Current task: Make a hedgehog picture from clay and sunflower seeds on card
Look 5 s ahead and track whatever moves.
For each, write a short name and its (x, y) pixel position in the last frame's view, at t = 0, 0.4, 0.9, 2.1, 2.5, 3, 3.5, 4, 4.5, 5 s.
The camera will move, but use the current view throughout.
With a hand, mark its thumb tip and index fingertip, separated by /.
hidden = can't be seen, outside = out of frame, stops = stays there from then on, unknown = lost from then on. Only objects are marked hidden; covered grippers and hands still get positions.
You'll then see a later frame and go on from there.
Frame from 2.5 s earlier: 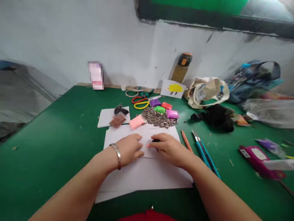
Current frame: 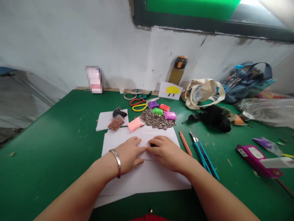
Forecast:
left hand: (143, 160)/(146, 151) (142, 159)/(142, 155) (143, 159)/(145, 153) (142, 157)/(143, 148) (143, 157)/(147, 146) (144, 153)/(146, 146) (147, 145)/(144, 149) (150, 144)/(148, 147) (145, 142)/(143, 147) (145, 142)/(143, 147)
right hand: (155, 152)/(146, 151) (156, 153)/(146, 153) (161, 146)/(150, 146) (167, 140)/(161, 140) (163, 144)/(160, 146) (162, 143)/(157, 143) (161, 142)/(158, 144) (161, 140)/(157, 143) (155, 148)/(147, 146) (156, 148)/(146, 145)

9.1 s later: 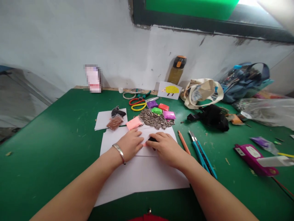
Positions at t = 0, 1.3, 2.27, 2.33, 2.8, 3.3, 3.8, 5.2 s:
left hand: (144, 144)/(142, 146) (143, 144)/(141, 147) (143, 143)/(142, 148) (143, 143)/(142, 149) (145, 145)/(146, 150) (141, 137)/(144, 137) (116, 119)/(115, 118) (127, 118)/(129, 118)
right hand: (156, 147)/(145, 144) (154, 149)/(146, 147) (159, 139)/(155, 142) (160, 138)/(155, 141) (161, 138)/(156, 141) (161, 137)/(157, 142) (135, 119)/(133, 123) (130, 116)/(131, 119)

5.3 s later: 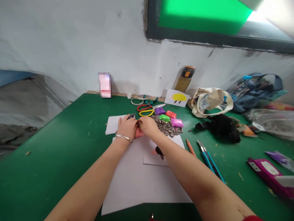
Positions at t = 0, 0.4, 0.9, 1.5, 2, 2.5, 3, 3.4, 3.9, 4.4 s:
left hand: (137, 124)/(139, 124) (138, 124)/(140, 126) (150, 127)/(151, 126) (160, 139)/(164, 138) (163, 143)/(165, 145) (161, 138)/(160, 147) (160, 141)/(161, 143) (160, 137)/(159, 146) (160, 139)/(158, 143) (160, 136)/(158, 145)
right hand: (140, 122)/(140, 125) (142, 123)/(142, 124) (158, 125)/(156, 131) (163, 136)/(164, 142) (163, 139)/(166, 145) (162, 138)/(162, 142) (162, 138)/(161, 140) (160, 140)/(158, 139) stops

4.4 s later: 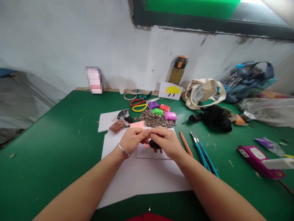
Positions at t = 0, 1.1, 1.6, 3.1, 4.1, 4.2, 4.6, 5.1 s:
tiny black clay bit: (150, 133) (150, 134) (147, 141) (147, 145) stops
left hand: (150, 129)/(149, 139) (146, 126)/(147, 136) (146, 138)/(146, 142) stops
right hand: (151, 134)/(146, 134) (151, 134)/(152, 137) (150, 143)/(150, 147) (147, 145)/(148, 148) (151, 148)/(147, 148) stops

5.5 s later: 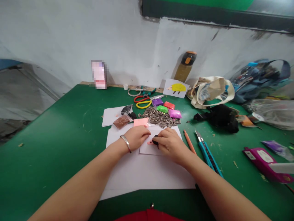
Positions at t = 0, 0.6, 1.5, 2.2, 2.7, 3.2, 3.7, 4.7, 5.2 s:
left hand: (149, 135)/(151, 136) (149, 135)/(151, 137) (149, 135)/(152, 137) (146, 139)/(148, 142) (147, 144)/(148, 148) (144, 137)/(147, 140) (130, 118)/(129, 119) (122, 114)/(124, 113) (125, 115)/(128, 111)
right hand: (157, 142)/(151, 142) (155, 145)/(149, 144) (155, 144)/(150, 144) (158, 142)/(151, 143) (157, 143)/(150, 143) (157, 144)/(149, 143) (156, 146)/(147, 145) (131, 114)/(131, 113) (136, 111)/(132, 111)

